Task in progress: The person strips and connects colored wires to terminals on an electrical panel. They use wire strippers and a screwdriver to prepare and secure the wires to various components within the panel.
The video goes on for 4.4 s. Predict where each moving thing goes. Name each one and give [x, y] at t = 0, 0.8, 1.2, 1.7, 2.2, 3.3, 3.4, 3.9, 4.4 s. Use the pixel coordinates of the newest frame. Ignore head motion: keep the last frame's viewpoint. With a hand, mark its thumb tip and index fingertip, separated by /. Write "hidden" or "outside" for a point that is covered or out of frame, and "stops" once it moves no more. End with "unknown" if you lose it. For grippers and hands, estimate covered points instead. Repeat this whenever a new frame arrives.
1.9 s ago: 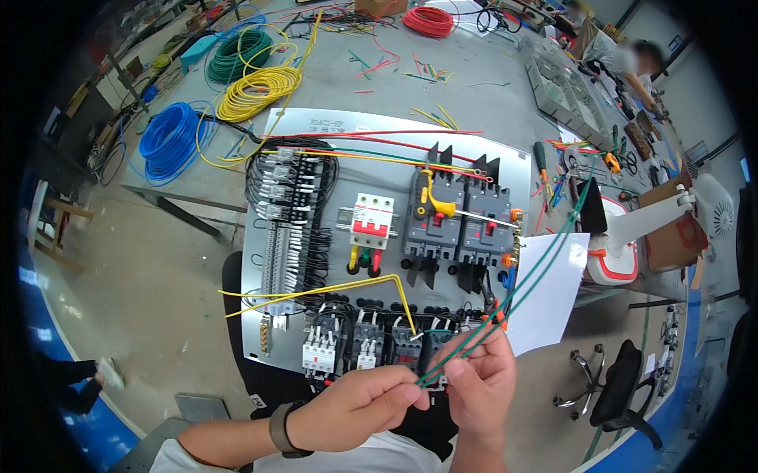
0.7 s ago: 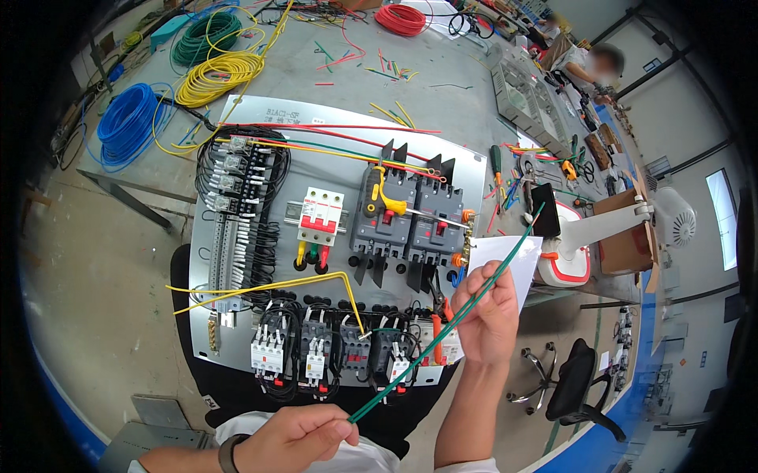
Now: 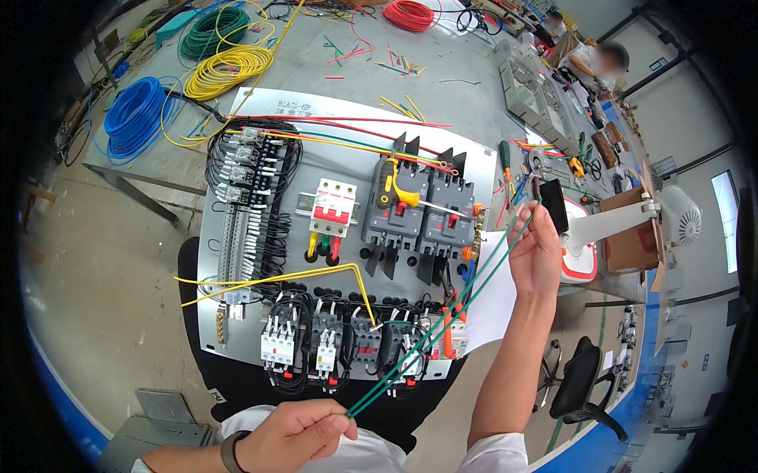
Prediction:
pair of green wires with ring terminal: [450, 316] [446, 314] [456, 305] [462, 317] [469, 321] [443, 329] [450, 328] [372, 391] [354, 370]
left hand: [343, 422]/[355, 438] [349, 396]/[380, 420] [369, 408]/[369, 431] [371, 413]/[374, 436] [362, 427]/[368, 448] [334, 415]/[338, 443] [334, 408]/[340, 419] [273, 385]/[277, 384] [268, 318]/[269, 307]
right hand: [542, 209]/[534, 206] [469, 301]/[456, 276] [462, 306]/[448, 285] [441, 361]/[451, 335] [497, 302]/[498, 284] [453, 323]/[423, 310] [461, 321]/[439, 318] [421, 389]/[425, 363] [374, 387]/[366, 363]

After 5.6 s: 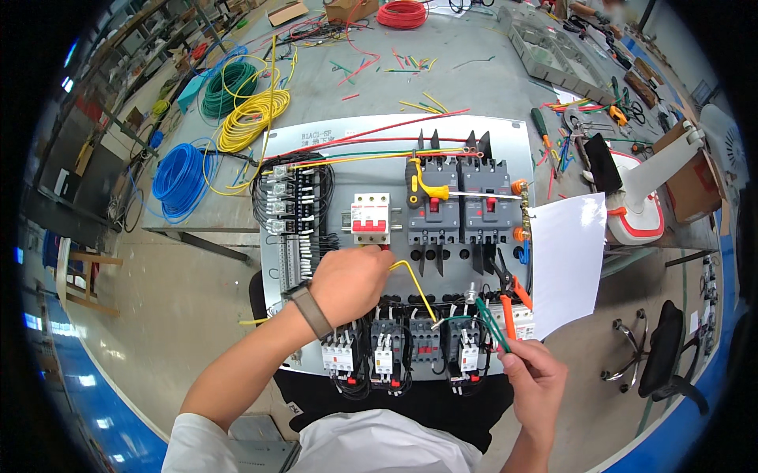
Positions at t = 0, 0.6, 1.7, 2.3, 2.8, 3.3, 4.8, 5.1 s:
pair of green wires with ring terminal: [506, 346] [506, 300] [414, 228] [411, 236] [399, 233] [391, 233] [380, 171] [376, 256]
pair of bent yellow wires with ring terminal: [394, 266] [357, 306] [382, 320] [352, 327] [375, 325] [386, 316] [361, 322] [346, 289]
left hand: [385, 274]/[386, 267] [399, 252]/[427, 224] [389, 227]/[428, 211] [362, 216]/[394, 194] [364, 209]/[384, 200] [358, 201]/[371, 193] [339, 203]/[333, 193] [312, 207]/[306, 198]
right hand: [504, 357]/[505, 343] [502, 318]/[504, 299] [419, 241]/[410, 225] [423, 249]/[419, 239] [408, 247]/[405, 240] [403, 242]/[398, 242] [356, 205]/[352, 214] [384, 273]/[395, 279]

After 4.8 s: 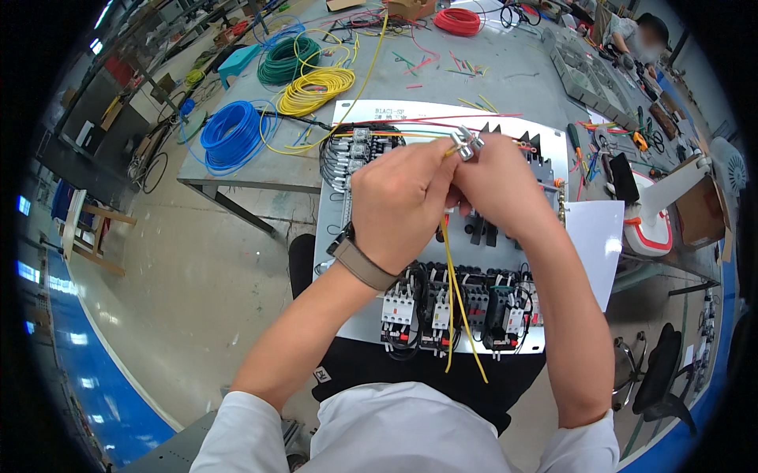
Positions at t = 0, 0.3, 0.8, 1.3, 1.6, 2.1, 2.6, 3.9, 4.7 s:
pair of green wires with ring terminal: [476, 144] [452, 218] [418, 235] [423, 255] stops
pair of bent yellow wires with ring terminal: [450, 263] [427, 241] [378, 234] [344, 258] [348, 264] [402, 236] [421, 241] [424, 250] [424, 250]
left hand: [452, 158]/[447, 150] [413, 163]/[405, 156] [348, 179]/[356, 182] [317, 174]/[329, 181] [329, 160]/[343, 172] [374, 171]/[385, 162] [386, 205]/[386, 180] [342, 248]/[346, 239] [355, 275]/[357, 266]
right hand: [450, 169]/[441, 177] [462, 231]/[466, 239] [448, 250]/[447, 250] [531, 268]/[519, 261] [539, 296]/[531, 288] [486, 317]/[483, 287] [516, 278]/[513, 267] [578, 254]/[574, 257] [437, 124]/[435, 116]

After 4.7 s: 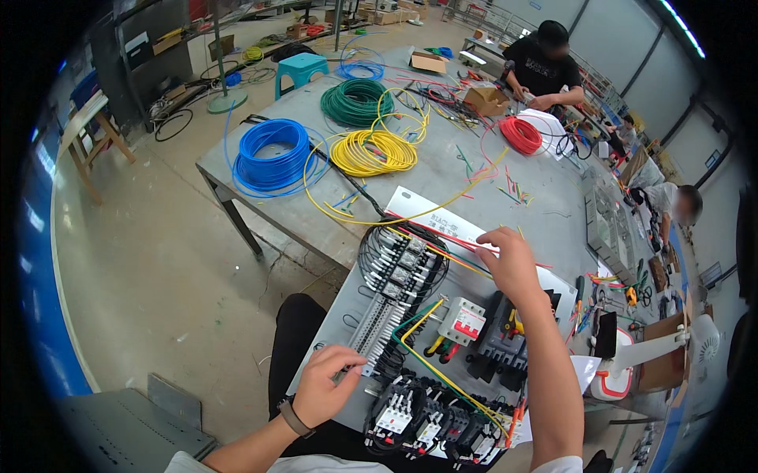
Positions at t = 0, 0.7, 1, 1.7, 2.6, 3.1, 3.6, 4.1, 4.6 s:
pair of red wires with ring terminal: [474, 245] [537, 222] [522, 350] [543, 369] [544, 402] [541, 414] [532, 422] stops
left hand: [359, 370]/[363, 362] [353, 369]/[357, 361] [382, 346]/[391, 327] [442, 438]/[444, 455] [429, 467]/outside outside outside outside outside
right hand: [483, 253]/[484, 244] [542, 227]/[545, 224] [544, 349]/[544, 343] [495, 414]/[495, 394] [561, 392]/[571, 380] [611, 364]/[609, 358] [612, 358]/[601, 356] [609, 363]/[598, 351] [606, 374]/[595, 364]

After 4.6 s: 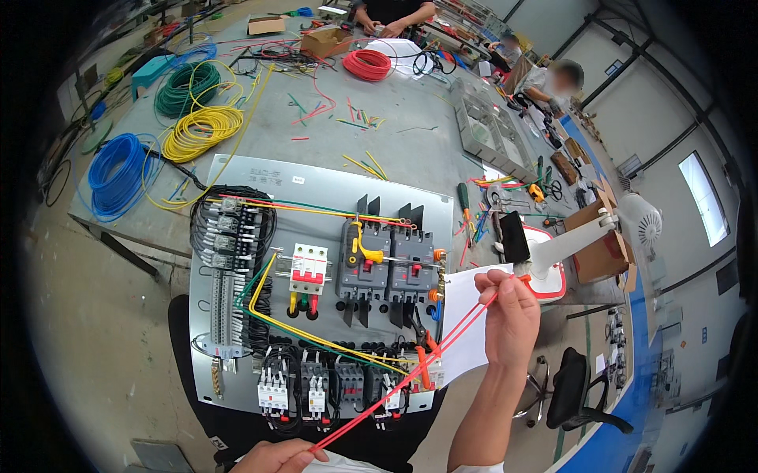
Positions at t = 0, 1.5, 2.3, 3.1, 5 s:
pair of red wires with ring terminal: [424, 363] [328, 421] [333, 404] [349, 407] [333, 442]
orange-handled wire strippers: [422, 338] [422, 338] [428, 337] [413, 382] [398, 428]
left hand: [314, 456]/[326, 458] [345, 428]/[346, 404] [324, 415]/[339, 406] [340, 411]/[350, 405] [366, 439]/[377, 418]
right hand: [508, 282]/[491, 274] [365, 416]/[353, 405] [419, 348]/[430, 323] [369, 402]/[383, 364] [385, 423]/[380, 396]

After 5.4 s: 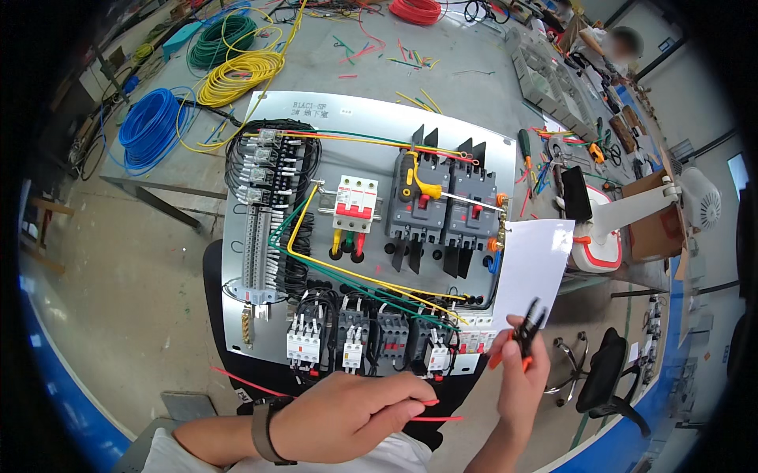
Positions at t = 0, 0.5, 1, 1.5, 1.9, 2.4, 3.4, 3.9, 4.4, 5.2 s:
pair of red wires with ring terminal: [338, 408] [268, 392] [295, 304] [376, 269] [245, 253] [248, 274] [284, 309] [292, 321] [295, 325] [268, 334]
orange-handled wire strippers: [521, 337] [490, 292] [467, 307] [467, 307] [467, 307] [467, 307] [467, 307] [467, 307] [467, 307] hidden
yellow and gray T-handle screwdriver: [432, 190] [432, 190] [432, 190] [432, 190] [432, 190] [432, 190] [485, 255] [479, 252] [473, 249] [466, 245]
left hand: [413, 414]/[425, 401] [389, 443]/[381, 435] [401, 463]/[380, 453] [394, 463]/[381, 451] [230, 225]/[267, 201] [248, 284]/[268, 282] [286, 319]/[303, 304] [297, 328]/[312, 318] [300, 331]/[315, 321] [300, 330]/[308, 321]
right hand: [503, 345]/[509, 324] [475, 293]/[494, 282] [488, 294]/[496, 277] [368, 304]/[350, 303] [244, 336]/[236, 314] [511, 268]/[507, 257] [474, 260]/[480, 244] [467, 257]/[475, 242] [459, 251]/[474, 244] [451, 250]/[460, 237]

